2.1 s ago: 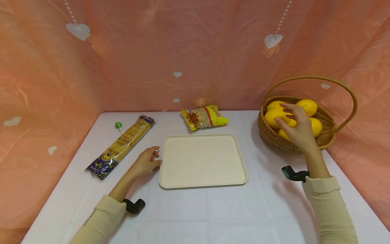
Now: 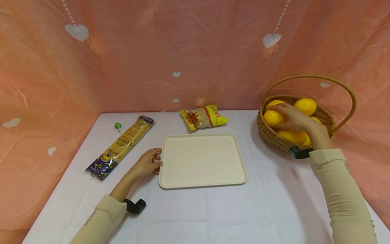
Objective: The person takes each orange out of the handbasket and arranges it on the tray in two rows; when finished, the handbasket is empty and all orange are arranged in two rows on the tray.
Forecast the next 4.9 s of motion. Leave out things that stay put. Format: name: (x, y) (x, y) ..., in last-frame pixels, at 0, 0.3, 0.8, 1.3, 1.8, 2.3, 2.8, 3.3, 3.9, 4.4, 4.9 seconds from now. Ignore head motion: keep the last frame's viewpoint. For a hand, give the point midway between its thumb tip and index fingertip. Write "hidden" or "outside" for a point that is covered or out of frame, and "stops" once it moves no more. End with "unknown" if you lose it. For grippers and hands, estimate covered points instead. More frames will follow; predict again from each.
orange: (275, 117) (276, 118) (278, 112) (259, 109) (228, 119) (197, 127) (177, 138) (174, 139) (173, 140) (172, 137) (171, 138)
right hand: (271, 118) (271, 118) (275, 111) (257, 108) (226, 117) (196, 125) (176, 136) (172, 137) (169, 139) (169, 135) (170, 136)

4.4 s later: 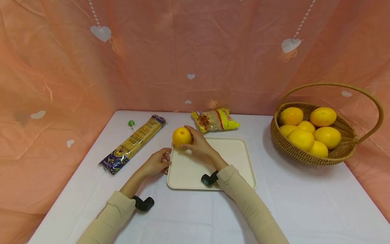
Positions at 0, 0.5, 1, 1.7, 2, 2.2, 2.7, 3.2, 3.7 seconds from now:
right hand: (180, 136) (180, 137) (184, 134) (214, 126) (240, 121) (256, 116) (289, 107) (308, 100) (323, 98)

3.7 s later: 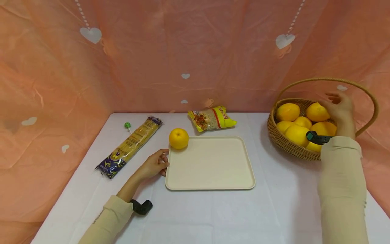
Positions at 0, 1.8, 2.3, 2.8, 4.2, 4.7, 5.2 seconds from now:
orange: (317, 112) (317, 100) (310, 99) (282, 110) (211, 129) (199, 136) (198, 137)
right hand: (319, 93) (319, 92) (313, 90) (280, 104) (205, 127) (193, 134) (193, 136)

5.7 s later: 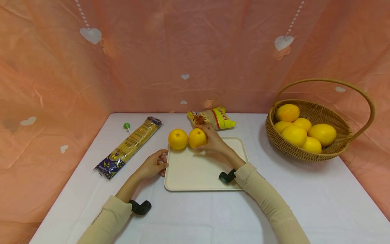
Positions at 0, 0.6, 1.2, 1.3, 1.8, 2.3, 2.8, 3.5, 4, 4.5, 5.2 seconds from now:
right hand: (193, 137) (196, 136) (220, 121) (232, 116) (272, 104) (291, 96) (291, 93) (294, 94) (293, 93) (292, 101) (286, 108)

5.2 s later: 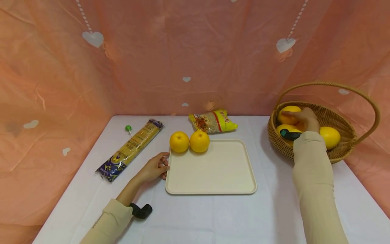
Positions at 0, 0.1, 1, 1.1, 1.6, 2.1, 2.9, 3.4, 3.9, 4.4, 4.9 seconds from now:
orange: (290, 115) (290, 114) (297, 108) (297, 108) (271, 116) (230, 130) (219, 141) stops
right hand: (289, 111) (286, 112) (293, 104) (293, 106) (266, 114) (225, 129) (215, 140) (216, 139) (224, 130) (259, 116) (292, 106)

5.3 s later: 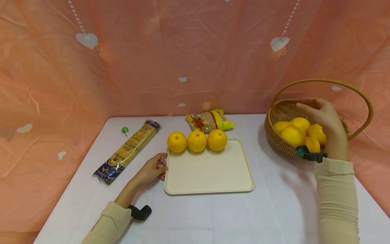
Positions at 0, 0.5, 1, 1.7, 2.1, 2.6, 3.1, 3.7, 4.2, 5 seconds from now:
orange: (292, 136) (292, 136) (292, 136) (292, 139) (295, 129) (268, 120) (246, 130) (238, 140) stops
right hand: (297, 104) (298, 111) (288, 128) (293, 136) (295, 125) (269, 117) (243, 125) (235, 136) (234, 137) (238, 131)

